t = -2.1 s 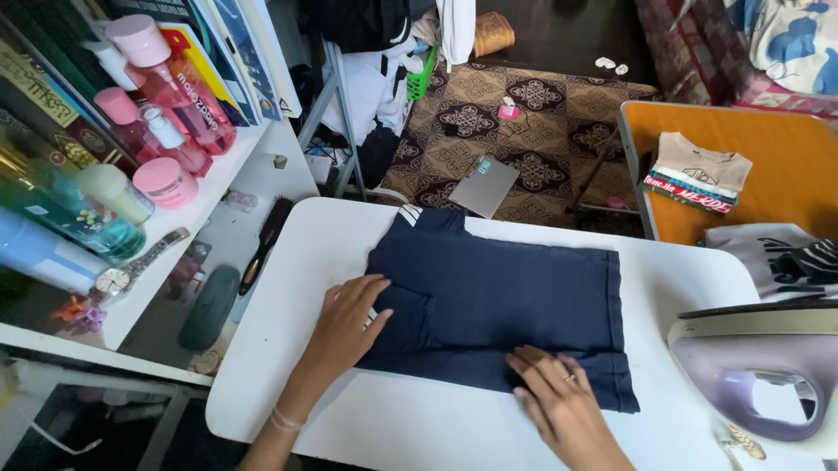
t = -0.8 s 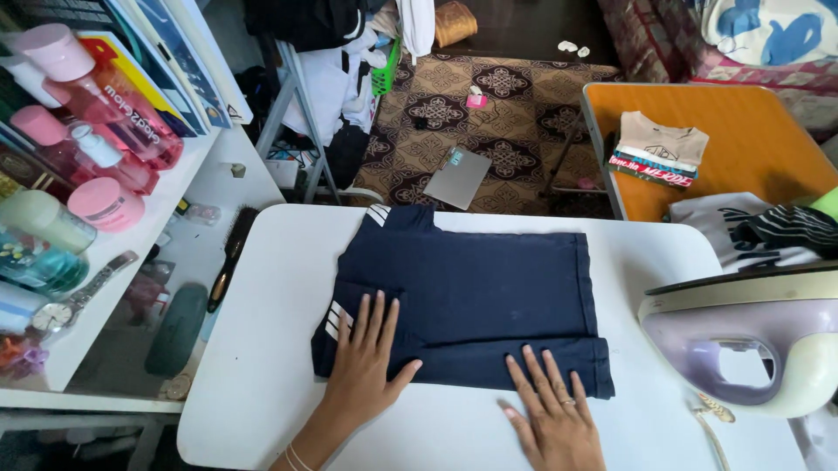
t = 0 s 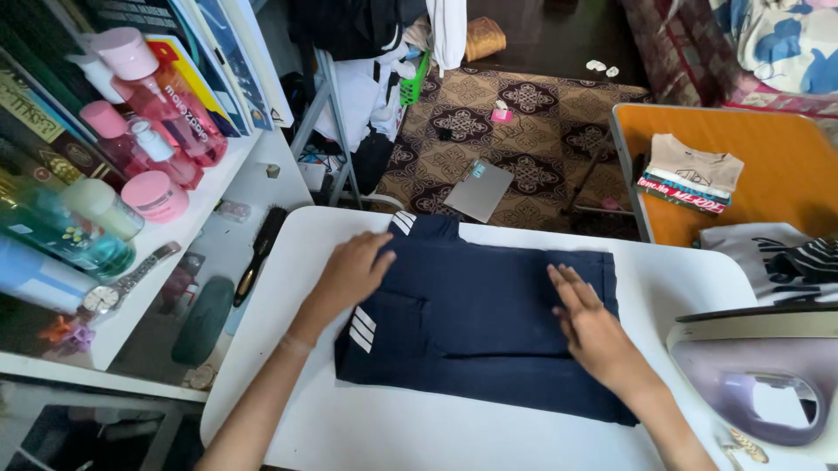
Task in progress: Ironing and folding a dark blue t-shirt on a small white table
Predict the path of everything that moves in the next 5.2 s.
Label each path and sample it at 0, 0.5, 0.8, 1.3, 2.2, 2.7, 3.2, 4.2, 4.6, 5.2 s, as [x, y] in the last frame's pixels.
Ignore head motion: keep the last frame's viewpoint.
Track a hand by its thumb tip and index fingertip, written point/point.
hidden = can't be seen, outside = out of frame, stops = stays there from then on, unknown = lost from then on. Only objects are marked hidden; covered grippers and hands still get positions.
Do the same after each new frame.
dark blue t-shirt with white stripes: [484, 318] [487, 320] [478, 324] [480, 338] [482, 344] [483, 343] [484, 341] [484, 341] [486, 341] [489, 330]
left hand: [390, 254]/[387, 240] [400, 233]/[394, 222] [387, 241]/[385, 236] [377, 296]/[376, 282] [370, 304]/[380, 293] [374, 318]/[370, 306] [375, 281]/[369, 282] [383, 270]/[371, 274] [380, 268]/[371, 274] [441, 329]/[441, 280]
right hand: [562, 315]/[553, 268] [557, 270]/[550, 246] [560, 287]/[552, 269] [561, 312]/[554, 296] [559, 316]/[554, 298] [559, 317]/[554, 298] [561, 318]/[557, 301] [537, 316]/[539, 276] [530, 324]/[531, 280] [504, 331]/[500, 288]

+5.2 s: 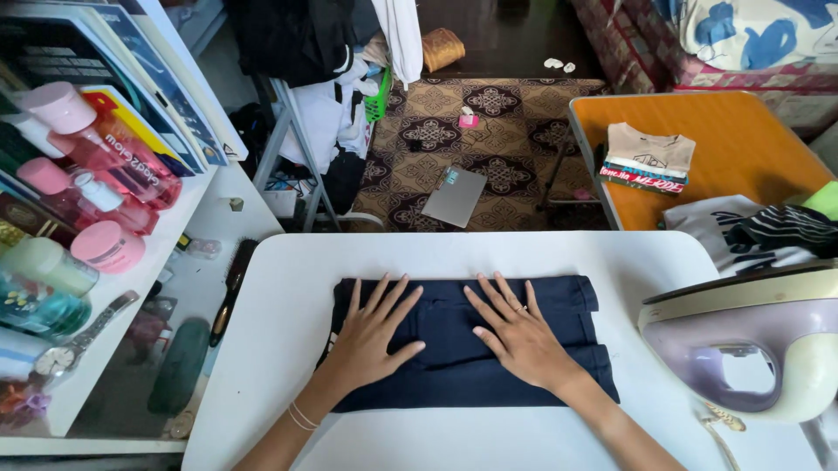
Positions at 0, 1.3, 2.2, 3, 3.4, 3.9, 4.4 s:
purple and white clothes iron: [744, 343] [744, 343] [727, 343] [501, 355] [477, 364] [517, 342] [488, 352]
left hand: [418, 338]/[411, 288] [438, 375]/[412, 290] [428, 353]/[402, 293] [379, 305]/[367, 269] stops
right hand: [479, 330]/[470, 289] [751, 377]/[742, 370] [765, 371]/[772, 375] [556, 354]/[535, 321] [523, 368]/[504, 340] [553, 341]/[540, 313] [540, 354]/[520, 323]

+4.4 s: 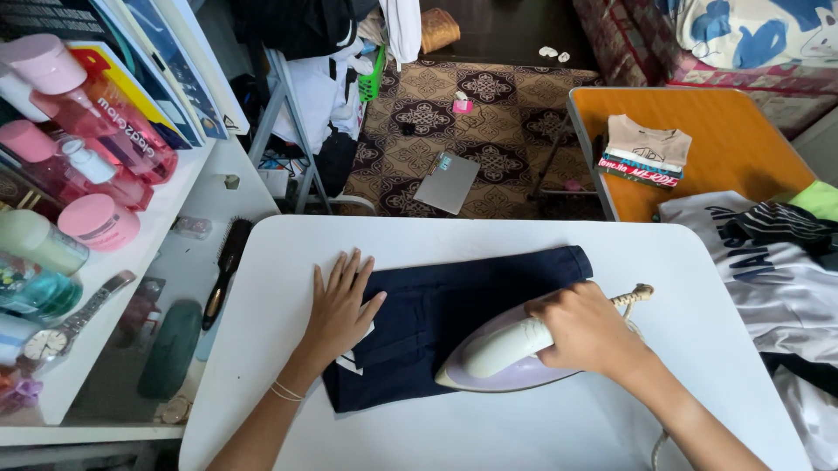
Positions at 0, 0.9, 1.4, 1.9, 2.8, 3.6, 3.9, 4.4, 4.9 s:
purple and white clothes iron: [516, 348] [533, 339] [488, 369] [536, 339] [422, 258] [448, 257] [478, 253] [524, 249] [523, 255]
left hand: [382, 296]/[369, 260] [384, 296]/[371, 260] [383, 296]/[370, 259] [371, 286]/[353, 249] [348, 313]/[338, 320] [351, 318]/[337, 327] stops
right hand: [550, 348]/[530, 316] [558, 336]/[542, 305] [527, 365]/[510, 341] [566, 330]/[551, 306] [422, 237]/[430, 220] [454, 234]/[466, 221] [484, 231]/[500, 221] [538, 227]/[549, 217] [538, 238]/[535, 219]

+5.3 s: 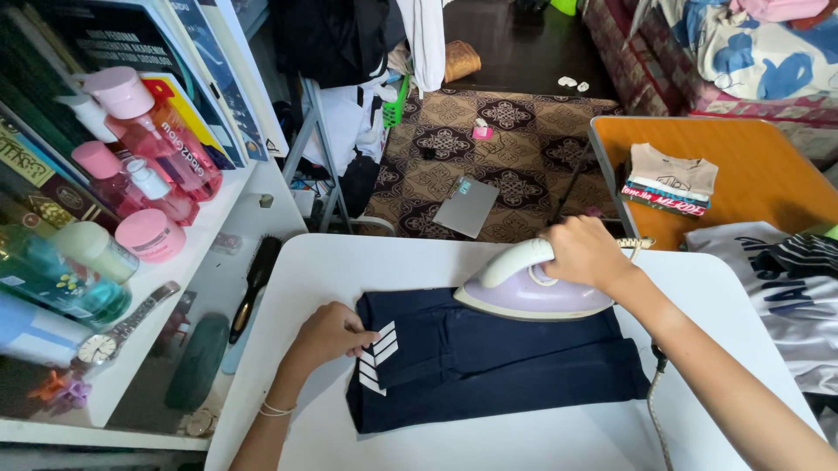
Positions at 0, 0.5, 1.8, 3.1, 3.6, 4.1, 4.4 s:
purple and white clothes iron: [537, 281] [527, 280] [540, 278] [542, 275] [552, 274] [523, 281] [490, 279]
right hand: [548, 264]/[547, 248] [533, 262]/[537, 246] [546, 260]/[552, 247] [553, 256]/[561, 244] [568, 254]/[572, 242] [533, 259]/[536, 247] [500, 257]/[508, 245]

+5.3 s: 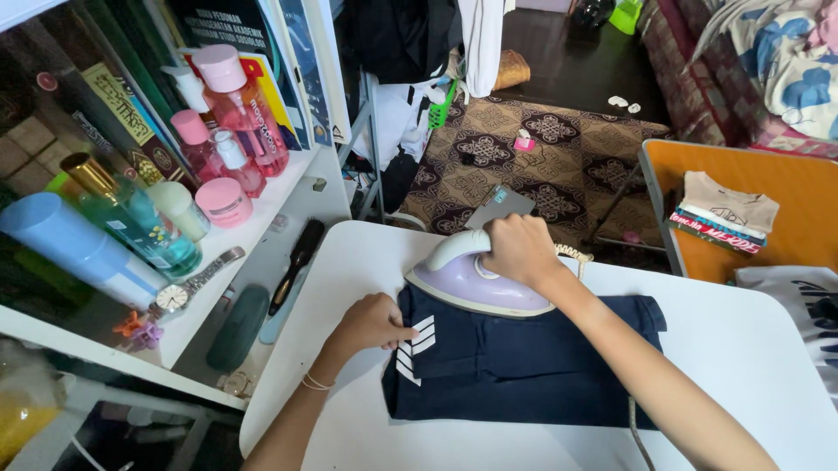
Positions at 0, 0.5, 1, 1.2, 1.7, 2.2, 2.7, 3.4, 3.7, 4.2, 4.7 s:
purple and white clothes iron: [479, 276] [450, 268] [464, 271] [482, 275] [534, 287] [593, 294] [536, 291] [593, 289] [602, 296] [570, 393] [499, 420]
right hand: [487, 253]/[495, 244] [448, 248]/[465, 238] [463, 250]/[481, 240] [486, 253]/[502, 245] [544, 264]/[560, 258] [609, 275]/[614, 260] [549, 272]/[557, 259] [610, 270]/[613, 256] [631, 284]/[629, 267] [605, 392]/[591, 357] [530, 417]/[516, 383]

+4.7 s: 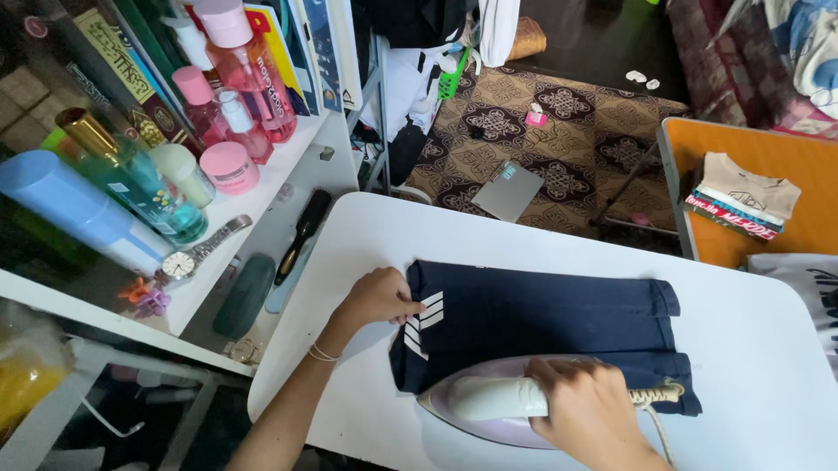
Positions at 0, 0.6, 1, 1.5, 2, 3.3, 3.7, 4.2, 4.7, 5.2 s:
dark blue t-shirt with white stripes: [540, 335] [540, 335] [540, 335] [540, 335] [540, 335] [584, 331] [567, 337] stops
purple and white clothes iron: [508, 403] [489, 392] [481, 391] [505, 388] [539, 392] [699, 370] [685, 383] [623, 342] [619, 307] [635, 351]
left hand: [422, 310]/[405, 318] [420, 312]/[399, 321] [419, 312]/[398, 321] [421, 310]/[402, 320] [422, 310]/[404, 319] [512, 391]/[531, 318] [515, 400]/[543, 331] [514, 381]/[535, 338] [511, 381]/[530, 341] [507, 369]/[527, 345]
right hand: [540, 402]/[528, 368] [525, 395]/[513, 360] [509, 394]/[501, 365] [537, 388]/[526, 358] [575, 393]/[561, 365] [736, 362]/[732, 342] [717, 398]/[732, 372] [645, 338]/[683, 334] [637, 297]/[673, 296] [662, 364]/[703, 346]

